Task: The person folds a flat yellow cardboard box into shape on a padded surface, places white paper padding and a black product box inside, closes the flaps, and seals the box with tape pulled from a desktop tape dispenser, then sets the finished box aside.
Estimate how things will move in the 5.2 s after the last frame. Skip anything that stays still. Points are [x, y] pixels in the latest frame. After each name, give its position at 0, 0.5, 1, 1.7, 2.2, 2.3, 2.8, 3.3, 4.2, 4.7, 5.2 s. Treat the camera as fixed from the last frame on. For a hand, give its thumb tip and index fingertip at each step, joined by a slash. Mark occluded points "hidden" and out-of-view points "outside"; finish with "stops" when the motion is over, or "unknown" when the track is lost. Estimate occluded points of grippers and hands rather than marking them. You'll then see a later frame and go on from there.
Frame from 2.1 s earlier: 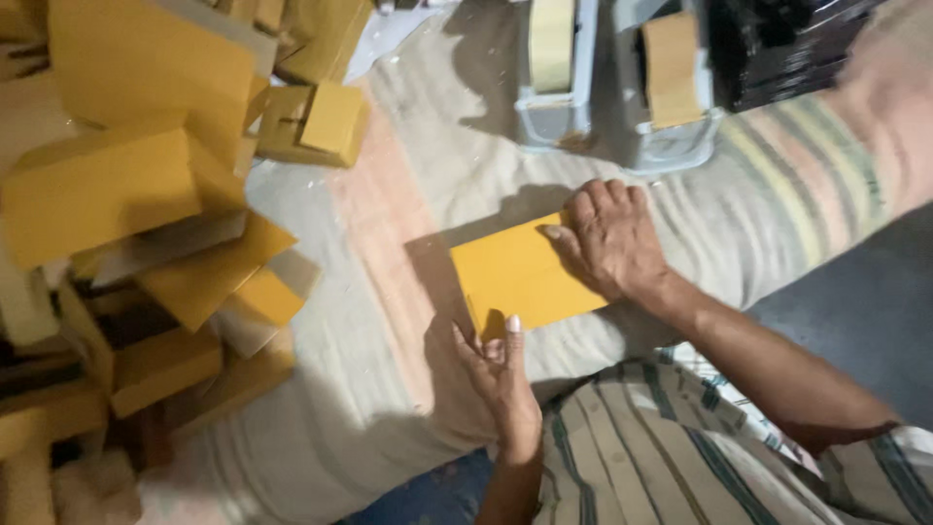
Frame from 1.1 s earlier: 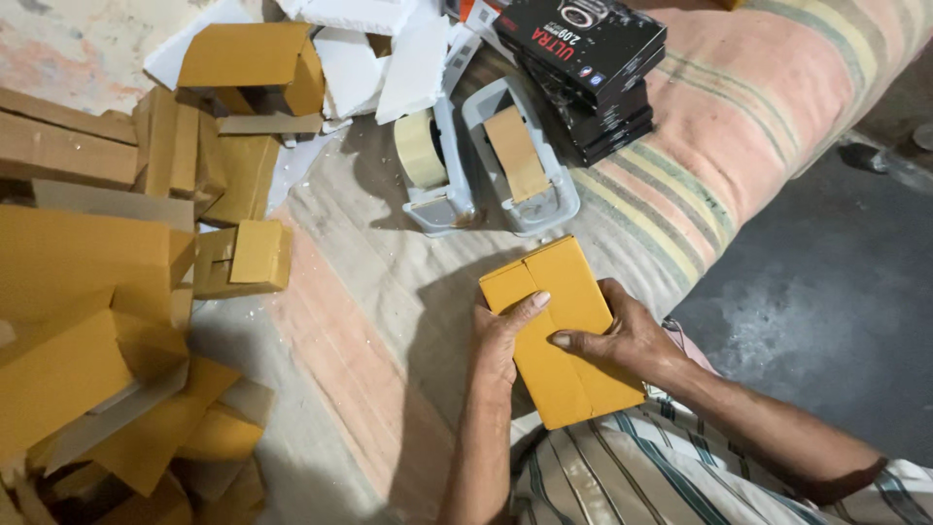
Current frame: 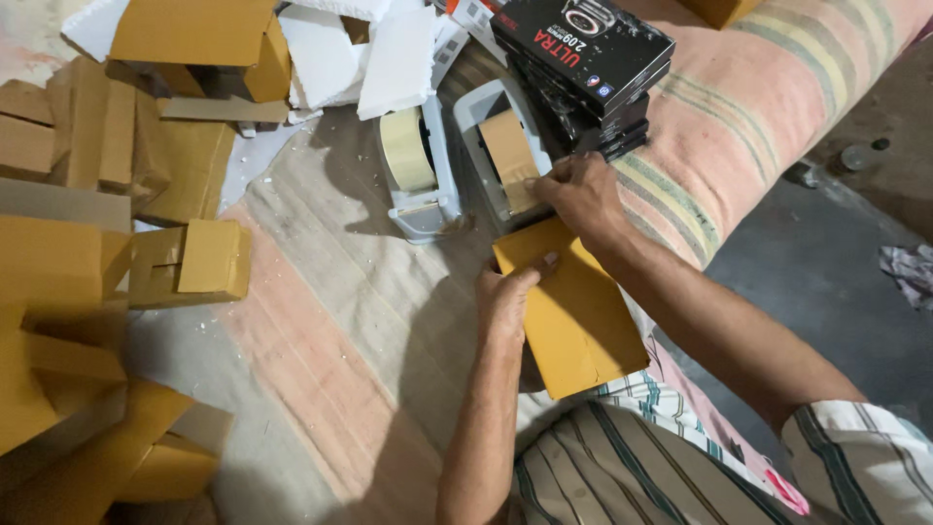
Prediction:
brown packing tape: [510, 157] [515, 175] [518, 179] [518, 176] [518, 178] [517, 179] [518, 180] [519, 180] [520, 177] [518, 182] [516, 185]
left hand: [549, 260]/[537, 244] [542, 258]/[532, 240] [551, 263]/[542, 246] [548, 245]/[536, 235] [552, 251]/[538, 238] [552, 253]/[532, 239] [557, 263]/[525, 249] [557, 264]/[526, 248] [535, 235]/[532, 234] [533, 244]/[527, 245] [534, 252]/[525, 244]
right hand: [521, 175]/[535, 184] [537, 221]/[544, 223] [546, 235]/[575, 218] [549, 226]/[580, 209] [550, 232]/[581, 220] [549, 232]/[581, 222] [552, 238]/[582, 227] [550, 242]/[587, 233] [550, 245]/[579, 213] [546, 258]/[580, 240] [547, 264]/[579, 240]

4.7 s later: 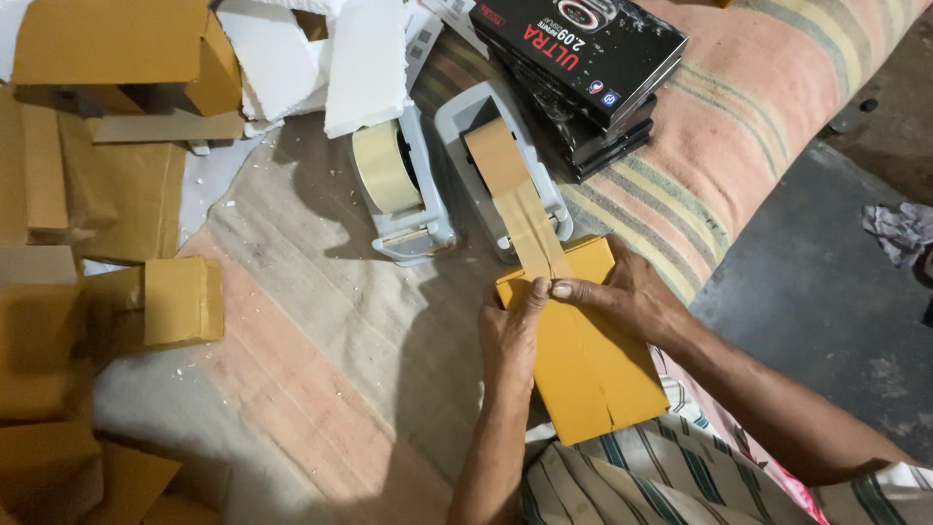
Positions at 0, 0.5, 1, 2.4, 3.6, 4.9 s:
yellow cardboard box: [582, 340] [576, 338] [568, 305] [574, 327] [576, 324] [608, 388]
brown packing tape: [516, 200] [515, 203] [523, 204] [533, 227] [531, 228] [547, 263]
left hand: [542, 279]/[532, 271] [545, 292]/[530, 273] [562, 309]/[521, 279] [559, 351]/[512, 310] [586, 369]/[510, 308] [580, 422]/[559, 397]
right hand: [556, 292]/[587, 259] [558, 298]/[586, 259] [573, 315]/[593, 242] [582, 333]/[616, 265] [610, 370]/[637, 260] [671, 376]/[656, 397]

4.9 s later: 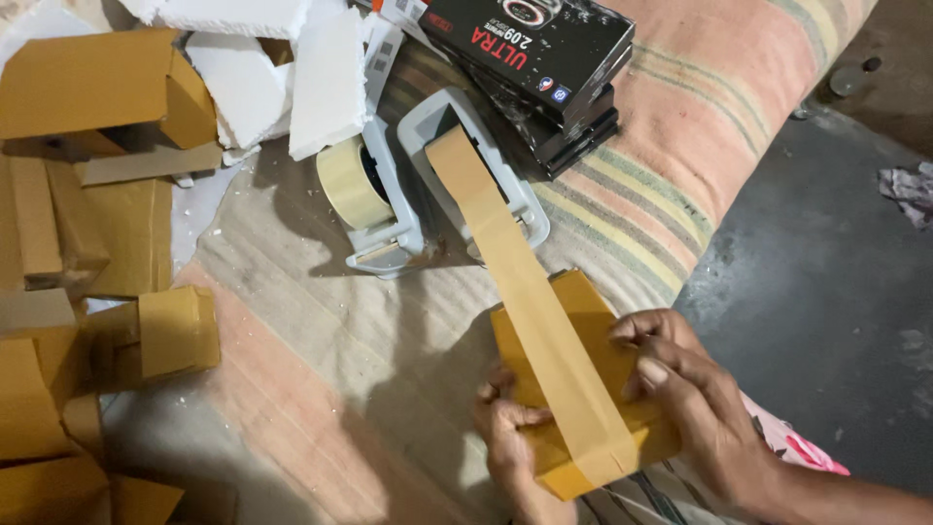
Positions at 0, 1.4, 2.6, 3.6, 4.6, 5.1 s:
yellow cardboard box: [580, 386] [607, 365] [615, 373] [615, 388] [602, 389] [560, 344]
brown packing tape: [510, 262] [515, 248] [514, 253] [514, 256] [502, 241] [485, 221]
left hand: [552, 424]/[532, 400] [496, 302]/[516, 290] [485, 305]/[506, 287] [489, 311]/[511, 296] [485, 317]/[504, 299] [463, 305]/[474, 284]
right hand: [644, 370]/[632, 392] [595, 265]/[574, 249] [597, 262]/[572, 244] [587, 261]/[574, 259] [584, 270]/[574, 264] [543, 313]/[566, 249]

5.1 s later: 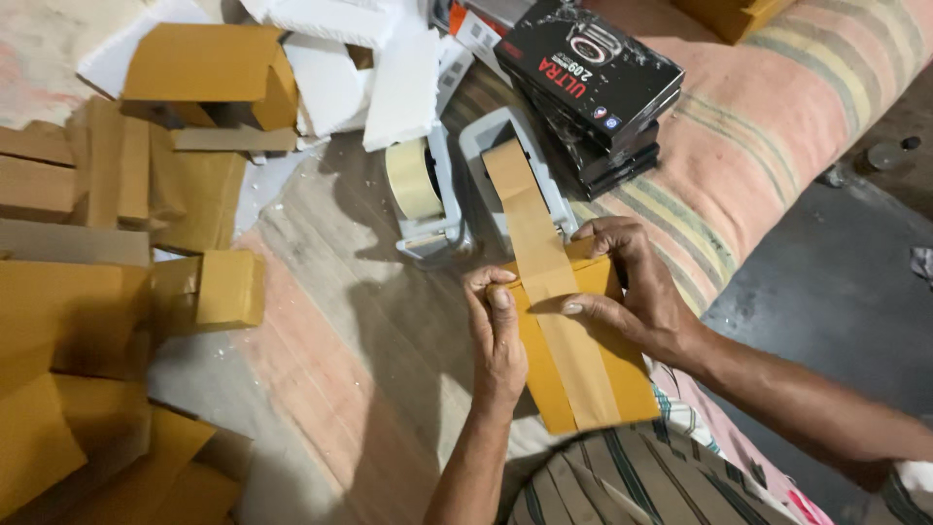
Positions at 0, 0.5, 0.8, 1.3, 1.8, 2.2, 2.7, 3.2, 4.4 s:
yellow cardboard box: [580, 338] [578, 310] [568, 304] [577, 316] [581, 332] [552, 336] [586, 307] [615, 348] [588, 320]
brown packing tape: [529, 222] [531, 213] [532, 222] [540, 234] [542, 236] [531, 219] [537, 229] [564, 245] [534, 220]
left hand: [499, 292]/[509, 278] [546, 281]/[528, 293] [544, 309]/[515, 311] [539, 327]/[514, 325] [518, 334]/[504, 319] [504, 339]/[498, 317] [525, 332]/[536, 281] [537, 324]/[554, 291] [519, 310]/[543, 277]
right hand: [569, 308]/[597, 254] [570, 319]/[613, 265] [585, 301]/[611, 275] [621, 296]/[627, 258] [613, 283]/[610, 245] [577, 359]/[547, 293] [549, 378]/[558, 335] [607, 455]/[576, 432] [561, 428]/[581, 365]

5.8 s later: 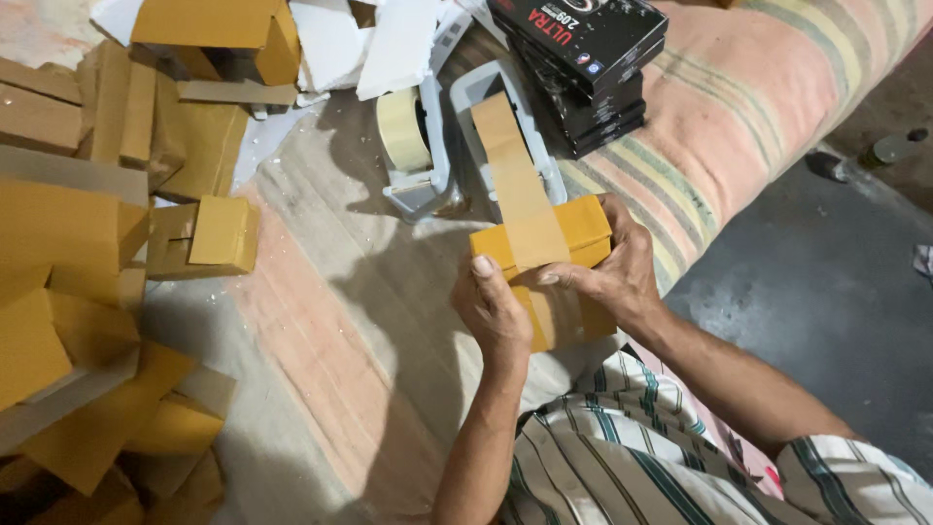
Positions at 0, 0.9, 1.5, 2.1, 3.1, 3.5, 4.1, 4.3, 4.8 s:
yellow cardboard box: [545, 267] [543, 258] [531, 218] [556, 285] [567, 302] [568, 297] [576, 307] [581, 300] [592, 296]
brown packing tape: [510, 163] [508, 158] [499, 135] [514, 186] [517, 203] [517, 197] [517, 193] stops
left hand: [480, 255]/[498, 243] [516, 297]/[513, 261] [539, 257]/[527, 233] [533, 279]/[523, 258] [461, 268]/[492, 257] [508, 251]/[501, 237] [496, 231]/[508, 232] [485, 235]/[509, 232] [490, 234]/[517, 230]
right hand: [539, 273]/[572, 214] [573, 294]/[562, 243] [566, 261]/[553, 203] [579, 282]/[558, 248] [565, 232]/[551, 246] [561, 233]/[572, 220] [571, 212]/[572, 211] [575, 206]/[570, 198] [588, 210]/[586, 198]

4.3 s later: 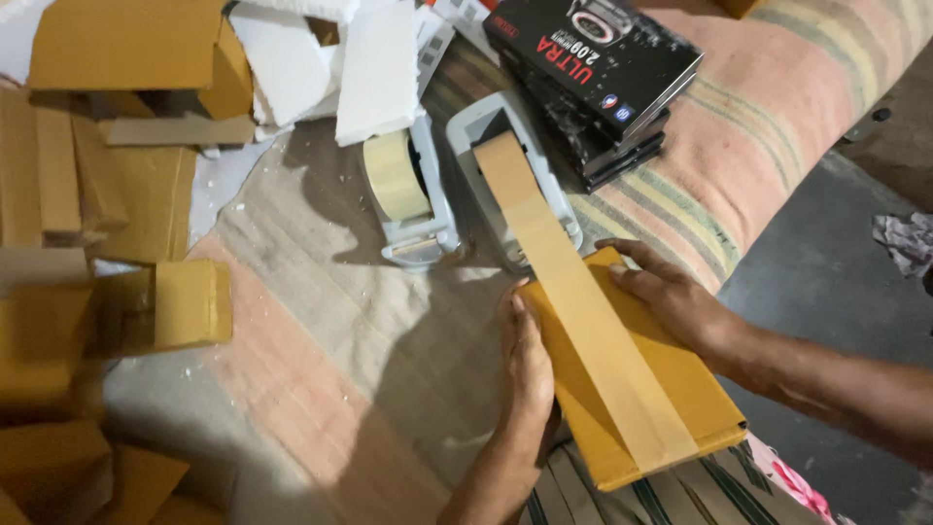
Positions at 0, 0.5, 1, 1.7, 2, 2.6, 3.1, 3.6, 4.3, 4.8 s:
yellow cardboard box: [630, 370] [640, 364] [651, 378] [652, 377] [652, 378] [649, 377] [647, 377] [612, 354] [604, 334] [607, 334]
brown packing tape: [542, 245] [547, 244] [549, 246] [550, 248] [550, 246] [549, 245] [548, 246] [537, 226] [534, 220] [532, 217]
left hand: [516, 304]/[533, 288] [524, 305]/[542, 285] [521, 307]/[541, 283] [521, 310]/[539, 280] [524, 313]/[542, 281] [524, 313]/[541, 280] [523, 312]/[541, 281] [545, 298]/[542, 281] [539, 308]/[535, 279] [545, 312]/[533, 276]
right hand: [614, 267]/[600, 249] [626, 267]/[614, 245] [633, 269]/[622, 244] [639, 271]/[617, 244] [635, 269]/[619, 244] [638, 271]/[624, 244] [639, 273]/[613, 242] [627, 336]/[637, 254] [561, 437]/[581, 327] [572, 431]/[592, 323]

